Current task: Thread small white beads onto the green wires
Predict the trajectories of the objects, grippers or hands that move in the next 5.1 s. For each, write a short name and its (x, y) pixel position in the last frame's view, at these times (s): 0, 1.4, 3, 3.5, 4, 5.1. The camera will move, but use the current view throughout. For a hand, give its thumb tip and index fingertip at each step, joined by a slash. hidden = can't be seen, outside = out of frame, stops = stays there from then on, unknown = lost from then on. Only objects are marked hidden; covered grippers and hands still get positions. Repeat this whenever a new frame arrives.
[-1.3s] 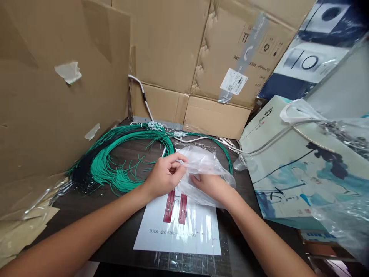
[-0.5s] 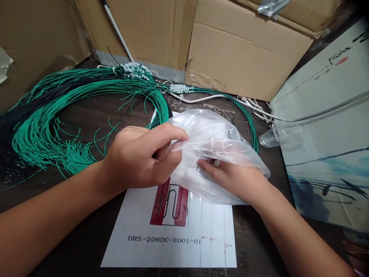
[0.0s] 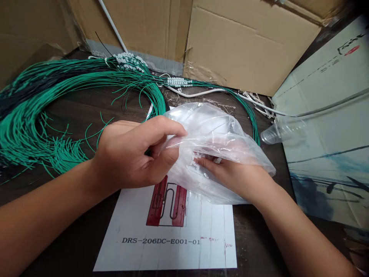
clear plastic bag of white beads: (212, 152) (210, 147) (219, 125) stops
left hand: (177, 143)/(182, 137) (167, 138)/(177, 133) unknown
right hand: (197, 155)/(190, 151) (257, 225)/(247, 192) (289, 236)/(272, 215) (268, 250)/(254, 228) (259, 248)/(247, 223) (149, 119)/(161, 129)

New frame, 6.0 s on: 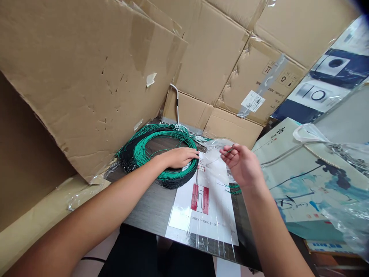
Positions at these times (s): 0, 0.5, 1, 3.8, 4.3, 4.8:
single green wire: (212, 160) (225, 173) (243, 191) hidden hidden outside
single black wire: hidden hidden hidden outside (278, 248) (271, 241)
left hand: (193, 159)/(201, 160) (191, 159)/(200, 159) (195, 160)/(200, 161) (219, 158)/(219, 154) outside outside

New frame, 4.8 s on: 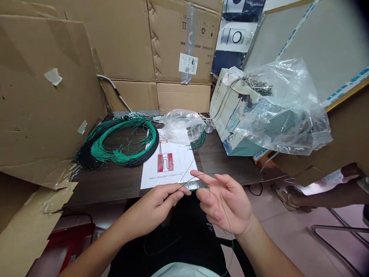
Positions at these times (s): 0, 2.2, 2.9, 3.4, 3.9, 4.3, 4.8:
single green wire: (229, 229) hidden (193, 169) (190, 166) (187, 168) (183, 172) (184, 172)
single black wire: (189, 165) hidden (185, 165) (183, 164) (182, 167) (186, 169) (181, 168)
left hand: (185, 192)/(189, 196) (193, 191)/(201, 190) (171, 135)/(172, 138) (176, 141)/(175, 140) stops
right hand: (214, 177)/(193, 174) (208, 127)/(206, 135) (173, 141)/(171, 147) (175, 141)/(177, 146) (174, 146)/(177, 149) (175, 143)/(174, 147) (179, 141)/(172, 141)

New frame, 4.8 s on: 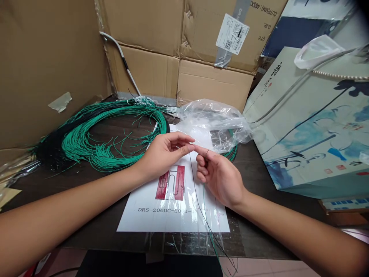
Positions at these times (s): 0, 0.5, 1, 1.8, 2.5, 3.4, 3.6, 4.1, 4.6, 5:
clear plastic bag of white beads: (212, 125) (212, 125) (212, 125) (212, 125) (212, 125) (212, 125) (202, 117) (203, 114) (203, 118) (203, 122)
single green wire: (206, 219) (207, 217) (204, 214) (207, 215) (208, 216) (225, 227) (227, 232) (220, 224) (212, 223) (211, 219)
single black wire: (199, 204) (198, 204) (199, 206) (218, 215) (217, 216) (216, 227) (219, 232) (213, 223) (222, 223) (220, 220)
left hand: (198, 148)/(196, 145) (197, 150)/(194, 149) (199, 151)/(194, 150) (196, 151)/(195, 151) (197, 153)/(195, 152) (197, 139)/(208, 134) (197, 133)/(198, 126) (199, 128)/(194, 126) unknown
right hand: (204, 149)/(191, 147) (210, 152)/(200, 148) (197, 152)/(196, 153) (195, 154)/(192, 157) (197, 154)/(194, 159) (211, 146)/(204, 152) (212, 146)/(206, 152) (208, 143)/(203, 150) (205, 155)/(197, 154) (213, 152)/(204, 149)

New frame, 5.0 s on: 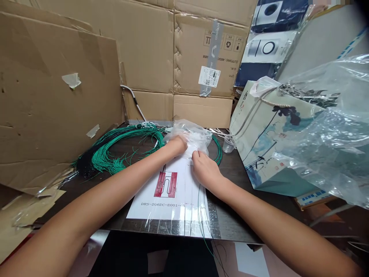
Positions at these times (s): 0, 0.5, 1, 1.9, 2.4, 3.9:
clear plastic bag of white beads: (191, 138) (198, 130) (192, 135) (188, 140) stops
single green wire: (199, 215) (199, 214) (200, 214) (192, 195) stops
single black wire: (206, 215) (206, 214) (208, 213) (195, 195) stops
small white bead: hidden hidden hidden (183, 160) (182, 165) (183, 168)
right hand: (199, 161)/(194, 159) (198, 160)/(193, 158) (200, 154)/(195, 156) (185, 161)/(187, 166) (185, 164)/(186, 167) (184, 168)/(186, 170)

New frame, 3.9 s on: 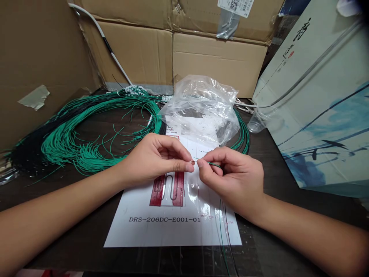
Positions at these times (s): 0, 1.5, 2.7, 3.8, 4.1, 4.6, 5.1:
single green wire: (221, 222) (214, 216) (214, 219) (213, 220) (215, 219) (209, 219) (203, 217)
single black wire: (227, 223) (225, 220) (217, 221) (215, 220) (217, 219) (211, 219) (205, 217)
small white bead: (194, 162) (195, 153) (192, 156) (193, 161) stops
left hand: (194, 170)/(190, 164) (195, 158)/(193, 152) (193, 159)/(183, 157) (192, 164)/(182, 164) (193, 165)/(183, 167) (195, 163)/(184, 162) (193, 163)/(181, 158)
right hand: (197, 163)/(200, 167) (198, 160)/(199, 163) (197, 165)/(203, 170) (198, 166)/(204, 175) (198, 165)/(205, 174) (194, 165)/(198, 172) (188, 165)/(193, 161)

